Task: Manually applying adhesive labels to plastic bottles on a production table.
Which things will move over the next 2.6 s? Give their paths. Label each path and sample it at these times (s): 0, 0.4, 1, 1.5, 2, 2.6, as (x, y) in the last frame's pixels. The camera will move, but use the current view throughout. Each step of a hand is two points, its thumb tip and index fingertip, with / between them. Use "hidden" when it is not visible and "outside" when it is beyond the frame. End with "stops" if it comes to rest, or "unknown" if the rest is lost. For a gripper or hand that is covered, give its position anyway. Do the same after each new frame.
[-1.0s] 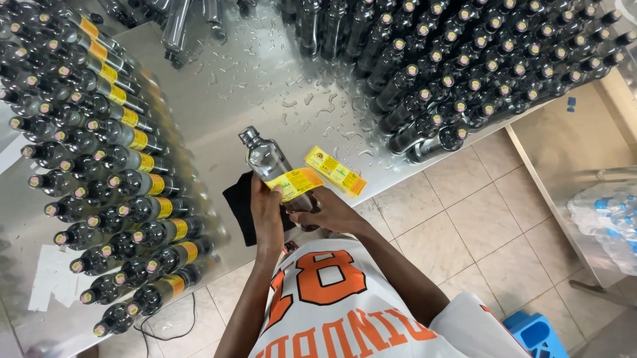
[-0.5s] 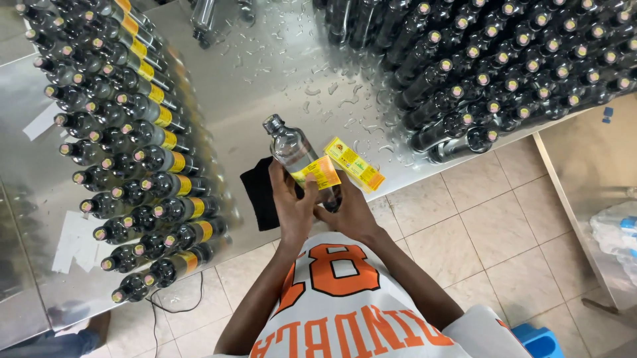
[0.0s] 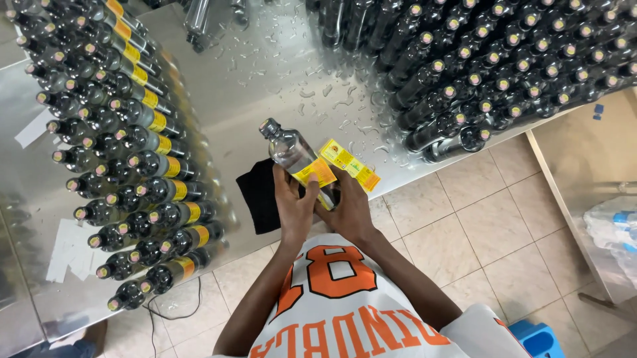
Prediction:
clear plastic bottle with black cap: (302, 165) (298, 164) (295, 163) (291, 169) (281, 180) (267, 216)
yellow and orange adhesive label: (315, 173) (310, 173) (311, 169) (305, 172) (297, 184) hidden
left hand: (320, 179)/(287, 151) (315, 173)/(277, 145) (310, 162)/(281, 134) (324, 174)/(302, 151) (305, 174)/(260, 161) (273, 234)/(249, 213)
right hand: (312, 200)/(330, 165) (315, 195)/(332, 164) (314, 192)/(330, 164) (313, 196)/(324, 169) (309, 202)/(315, 174) (269, 231)/(267, 204)

